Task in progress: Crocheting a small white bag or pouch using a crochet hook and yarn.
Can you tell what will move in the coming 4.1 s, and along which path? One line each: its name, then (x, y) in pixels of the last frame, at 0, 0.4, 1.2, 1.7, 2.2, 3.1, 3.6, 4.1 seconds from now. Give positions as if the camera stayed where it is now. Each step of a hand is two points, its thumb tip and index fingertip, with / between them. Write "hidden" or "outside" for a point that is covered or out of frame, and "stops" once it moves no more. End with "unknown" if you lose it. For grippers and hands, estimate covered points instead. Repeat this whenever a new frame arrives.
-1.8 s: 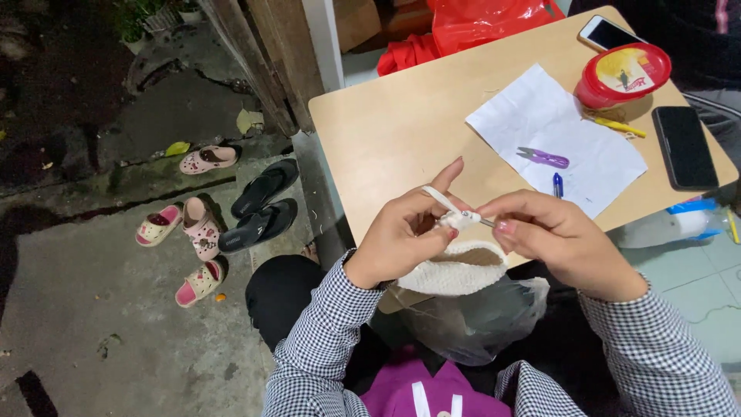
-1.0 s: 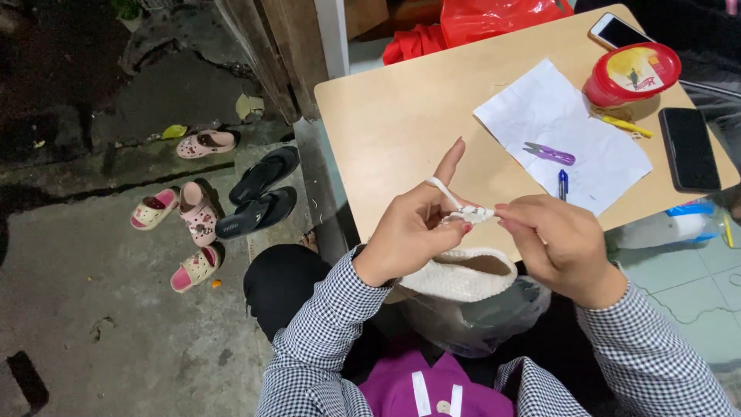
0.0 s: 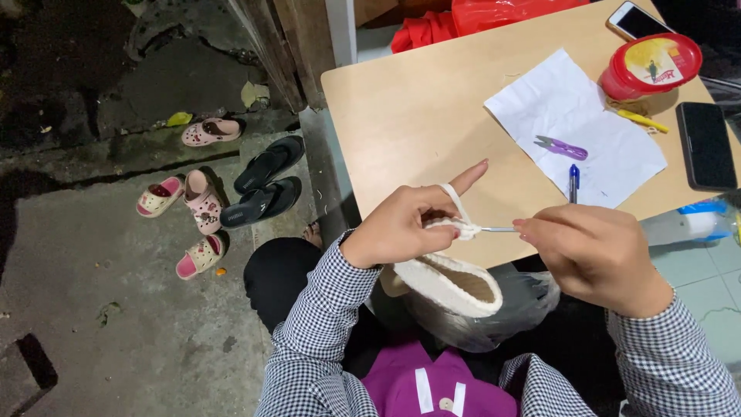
white crocheted pouch: (449, 279) (467, 260) (420, 234) (451, 259) (426, 246) (419, 264) (431, 252) (451, 274)
pink-handled crochet hook: (514, 229) (506, 200) (485, 187) (492, 195) (495, 199) (521, 216) (521, 219) (502, 219)
white yarn strand: (455, 200) (438, 179) (422, 184) (431, 191) (437, 211) (447, 209) (455, 216) (445, 210)
left hand: (455, 232)/(450, 235) (474, 217)/(458, 214) (456, 199)/(434, 140) (461, 214)/(447, 145) (459, 215)/(459, 170) (455, 221)/(479, 184) (470, 213)/(482, 176) (472, 215)/(463, 161)
right hand: (538, 232)/(522, 230) (509, 207)/(491, 176) (488, 191)/(470, 166) (499, 200)/(483, 183) (497, 200)/(482, 179) (544, 209)/(482, 210) (536, 211)/(480, 205) (509, 216)/(481, 204)

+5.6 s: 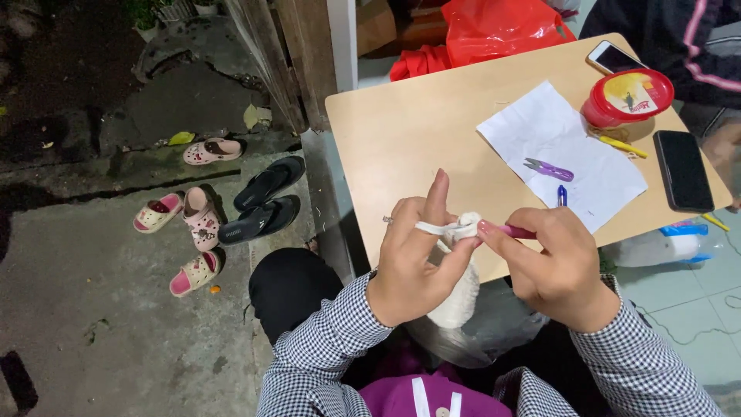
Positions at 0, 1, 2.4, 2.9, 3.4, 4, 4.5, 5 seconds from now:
white crocheted pouch: (453, 281) (410, 274) (426, 291) (427, 287) (431, 285) (442, 290) (408, 295) (399, 295)
white yarn strand: (432, 228) (430, 223) (449, 204) (449, 195) (461, 192) (459, 205) (446, 203) (447, 215)
left hand: (473, 235)/(444, 175) (448, 220)/(447, 173) (464, 220)/(467, 216) (467, 221)/(478, 207) (483, 223)/(477, 219) (489, 226)/(487, 183) (465, 236)/(440, 234) (455, 250)/(443, 244)
right hand: (507, 224)/(484, 228) (507, 233)/(477, 217) (517, 254)/(480, 212) (521, 247)/(482, 207) (518, 239)/(489, 212) (504, 229)/(486, 195) (498, 231)/(495, 224) (514, 236)/(505, 233)

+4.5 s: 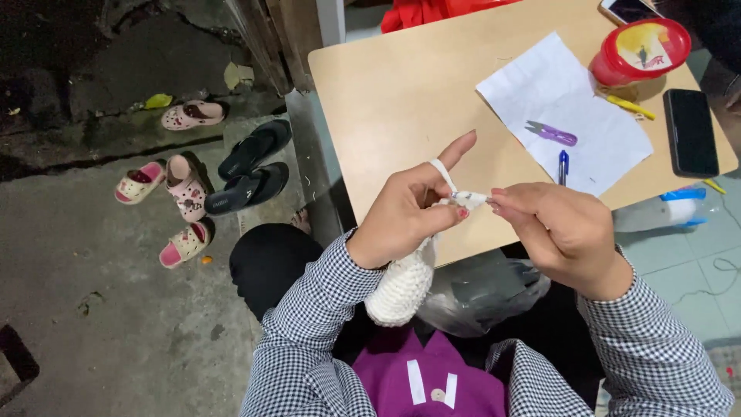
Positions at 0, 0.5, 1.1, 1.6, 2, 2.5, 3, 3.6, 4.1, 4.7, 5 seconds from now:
white crocheted pouch: (403, 276) (393, 275) (387, 278) (421, 264) (423, 236) (461, 249) (446, 241) (423, 266) (451, 243) (457, 241) (449, 272)
pink-handled crochet hook: (493, 200) (498, 210) (503, 232) (465, 203) (478, 203) (497, 206) (484, 189) (511, 207) (509, 214) (491, 215) (480, 218)
white yarn strand: (445, 175) (446, 188) (447, 210) (411, 193) (434, 179) (443, 194) (422, 179) (433, 182) (423, 180) stops
left hand: (466, 211)/(438, 209) (454, 226)/(441, 221) (448, 247)/(446, 241) (448, 206)/(430, 147) (453, 214)/(473, 178) (485, 232)/(475, 154) (459, 201)/(445, 141) (453, 222)/(465, 204) (455, 225)/(439, 212) (456, 208)/(445, 136) (460, 229)/(469, 194)
right hand: (501, 205)/(498, 197) (518, 211)/(508, 208) (523, 235)/(508, 224) (476, 210)/(456, 185) (494, 206)/(471, 194) (499, 214)/(484, 197) (487, 191)/(478, 176) (523, 197)/(470, 209) (528, 210)/(461, 202) (491, 216)/(470, 192) (494, 217)/(467, 201)

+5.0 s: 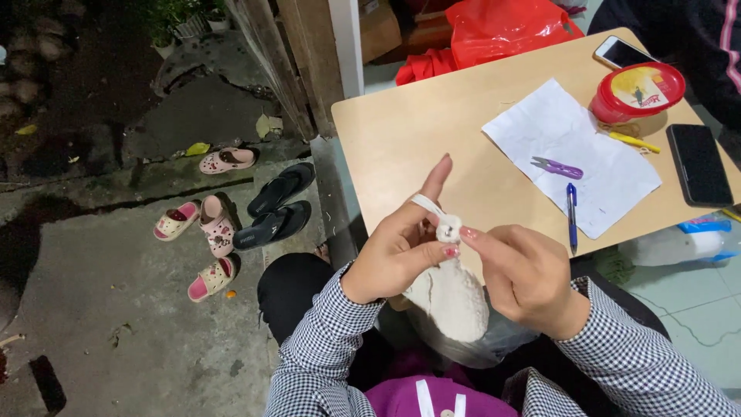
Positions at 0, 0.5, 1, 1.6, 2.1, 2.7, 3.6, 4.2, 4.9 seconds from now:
white crocheted pouch: (449, 290) (457, 276) (450, 284) (450, 287) (442, 292) (414, 284) (427, 287) (428, 287) (443, 275)
pink-handled crochet hook: (477, 241) (480, 246) (487, 238) (485, 243) (492, 238) (520, 239) (500, 246) stops
white yarn strand: (427, 205) (439, 219) (438, 208) (436, 213) (436, 210) (453, 209) (453, 219) (452, 214) (441, 217)
left hand: (458, 250)/(465, 218) (467, 245)/(469, 180) (464, 246)/(459, 238) (465, 258)/(471, 226) (457, 250)/(469, 201) (457, 234)/(453, 246) (467, 251)/(493, 212) (461, 240)/(463, 166) (473, 246)/(468, 184)
right hand: (491, 241)/(464, 225) (476, 246)/(463, 231) (481, 240)/(480, 221) (483, 247)/(469, 225) (507, 232)/(478, 222) (513, 233)/(497, 229) (495, 255)/(490, 240) (494, 240)/(495, 229) (493, 239)/(494, 231)

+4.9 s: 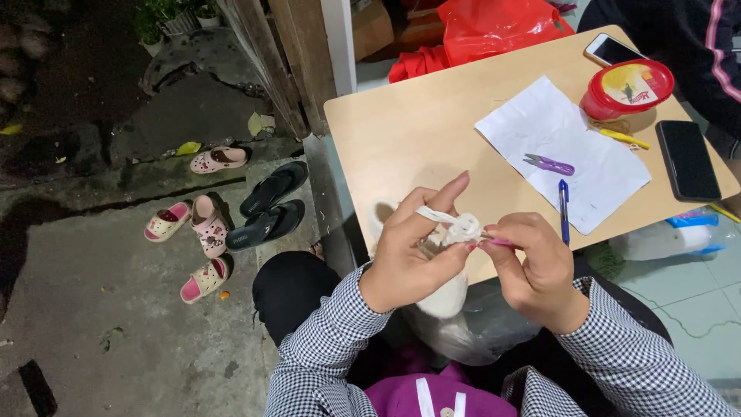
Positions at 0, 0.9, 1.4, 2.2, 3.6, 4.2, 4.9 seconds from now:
white crocheted pouch: (438, 272) (430, 266) (417, 289) (419, 291) (407, 295) (448, 285) (461, 247)
pink-handled crochet hook: (496, 241) (485, 227) (503, 237) (495, 237) (505, 239) (501, 212) (486, 214)
white yarn strand: (435, 214) (430, 220) (445, 205) (463, 220) (457, 221) (466, 203) (442, 214)
left hand: (467, 243)/(462, 181) (450, 223)/(452, 175) (462, 235)/(480, 218) (475, 246)/(497, 207) (463, 247)/(465, 257) (483, 233)/(496, 220) (468, 222)/(466, 175)
right hand: (487, 236)/(488, 227) (495, 236)/(483, 232) (519, 244)/(487, 229) (514, 250)/(489, 234) (532, 237)/(516, 238) (510, 226)/(491, 204) (492, 217)/(474, 195)

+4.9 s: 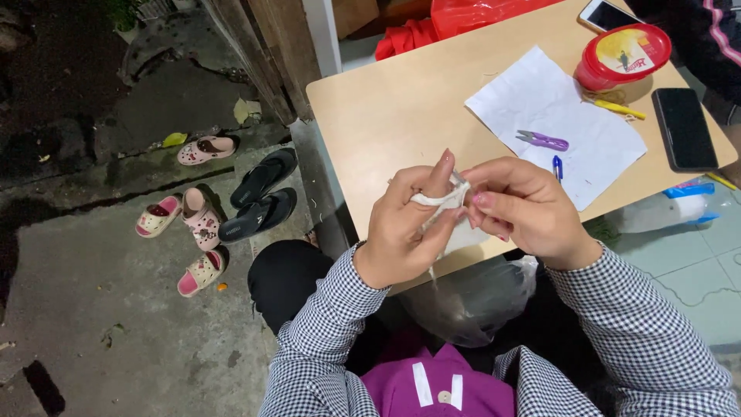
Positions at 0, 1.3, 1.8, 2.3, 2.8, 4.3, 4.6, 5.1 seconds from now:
white crocheted pouch: (449, 234) (460, 254) (457, 249) (450, 251) (440, 249) (448, 224) (467, 214) (509, 175)
pink-handled crochet hook: (476, 197) (524, 233) (500, 225) (486, 215) (479, 217) (526, 188) (541, 171) (567, 152)
white yarn strand: (428, 200) (449, 213) (438, 210) (441, 187) (431, 192) (431, 192) (420, 181) (363, 222)
left hand: (456, 207)/(451, 159) (476, 246)/(482, 184) (472, 225)/(462, 175) (482, 228)/(467, 210) (474, 219)/(448, 218) (429, 196)/(444, 168) (362, 197)/(375, 195) (244, 279)/(241, 291)
right hand: (482, 200)/(462, 178) (554, 230)/(484, 221) (528, 232)/(484, 210) (487, 220)/(482, 209) (489, 214)/(475, 206) (505, 190)/(487, 152) (510, 168)/(505, 150) (537, 138)/(541, 132)

